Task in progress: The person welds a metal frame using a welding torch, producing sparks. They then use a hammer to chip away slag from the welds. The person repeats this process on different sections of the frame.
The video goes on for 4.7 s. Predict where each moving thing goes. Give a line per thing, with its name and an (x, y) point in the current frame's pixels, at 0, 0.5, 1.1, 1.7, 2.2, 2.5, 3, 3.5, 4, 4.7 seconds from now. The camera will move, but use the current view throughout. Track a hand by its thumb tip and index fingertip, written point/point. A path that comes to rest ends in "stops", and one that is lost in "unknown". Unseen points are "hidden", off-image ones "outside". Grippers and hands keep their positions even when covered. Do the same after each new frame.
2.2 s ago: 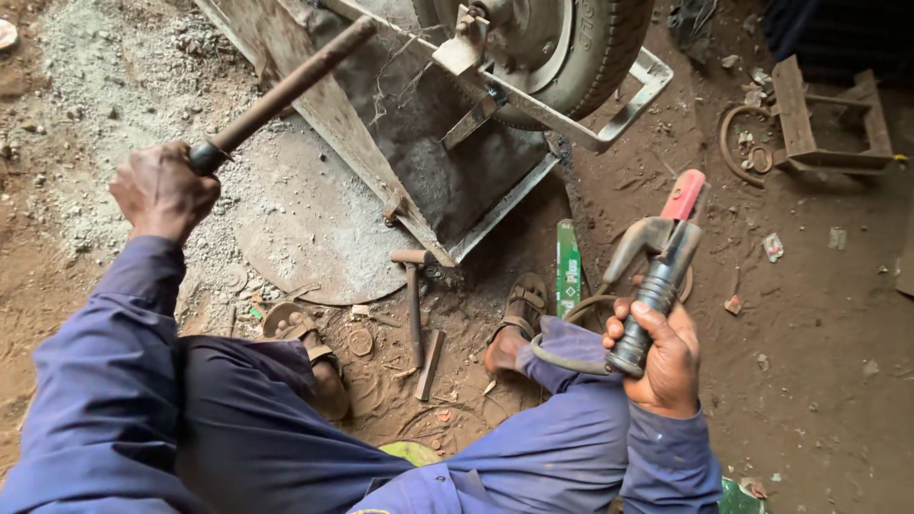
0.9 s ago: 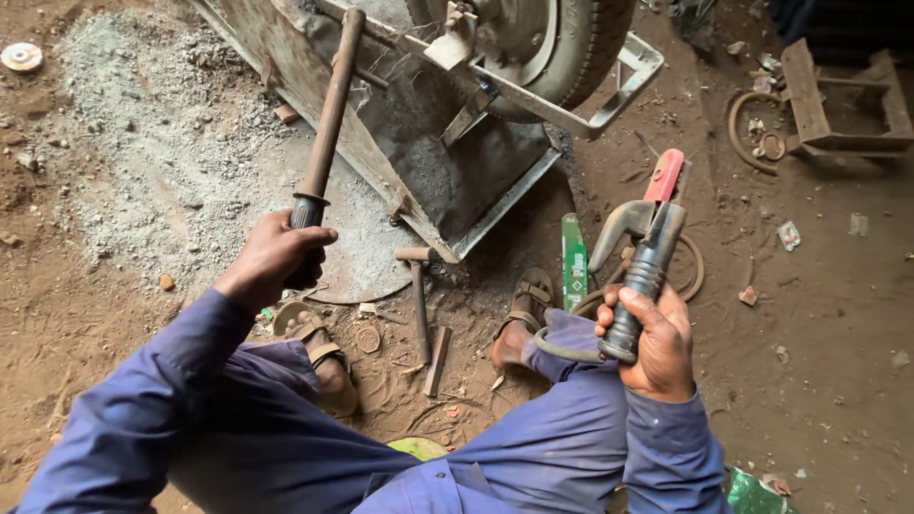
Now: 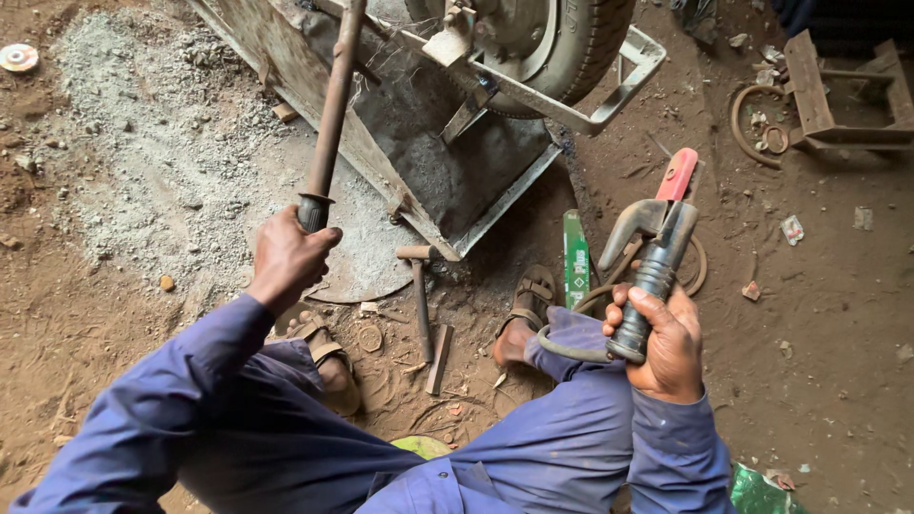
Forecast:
rusty chipping hammer with black grip: (328, 136) (355, 158) (342, 155) (357, 130) (93, 57) (292, 134) (338, 147) (350, 238) (299, 137) (322, 183)
welding electrode holder with red tip: (657, 257) (658, 257) (653, 255) (648, 251) (652, 242) (645, 241) (650, 246) stops
left hand: (332, 236)/(310, 233) (348, 247)/(332, 240) (341, 249)/(331, 247) (353, 229)/(342, 224) (216, 93)/(207, 100) (300, 241)/(294, 237) (311, 248)/(295, 243) (303, 275)/(296, 274) (292, 215)/(273, 204) (280, 249)/(265, 246)

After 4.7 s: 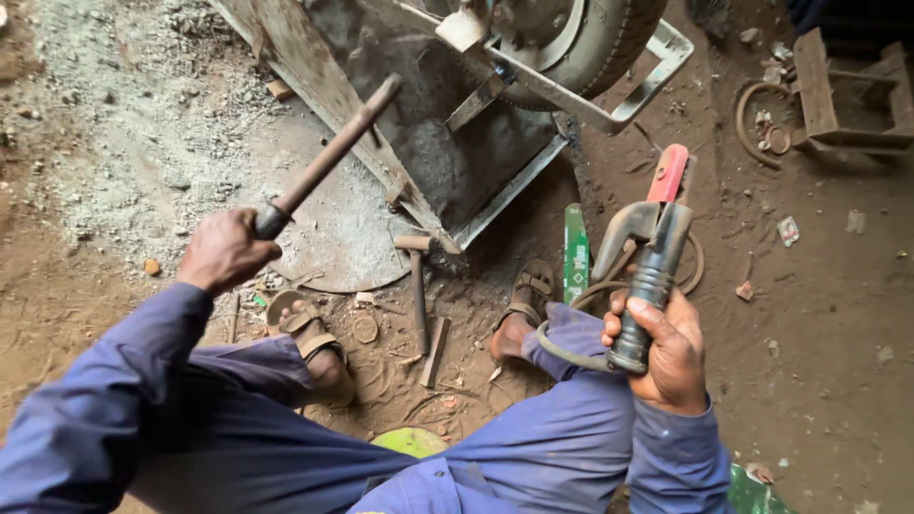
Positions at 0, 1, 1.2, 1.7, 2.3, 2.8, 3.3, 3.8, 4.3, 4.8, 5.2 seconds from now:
rusty chipping hammer with black grip: (314, 174) (323, 156) (289, 118) (346, 179) (308, 246) (280, 146) (369, 138) (301, 252) (306, 119) (264, 82) (21, 52)
left hand: (269, 242)/(253, 238) (237, 221)/(227, 211) (214, 200)/(205, 189) (301, 224)/(288, 219) (283, 242)/(255, 250) (225, 223)/(208, 200) (329, 196)/(309, 193) (253, 276)/(239, 260) (227, 144)/(216, 136) (186, 117)/(177, 111) (63, 100)/(71, 101)

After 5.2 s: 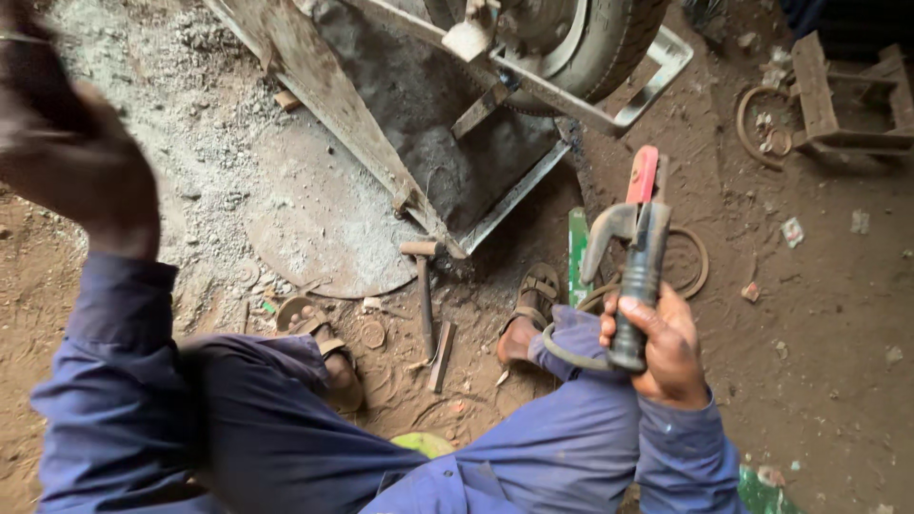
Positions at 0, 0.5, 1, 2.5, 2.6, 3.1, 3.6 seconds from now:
rusty chipping hammer with black grip: (36, 64) (201, 114) (276, 114) (337, 98) (335, 98) (337, 102) (346, 160)
left hand: (74, 109)/(82, 110) (229, 204)/(216, 201) (245, 200)/(236, 188) (291, 161)/(272, 147) (293, 164)/(276, 148) (293, 166)/(292, 164) (282, 197)/(276, 192)

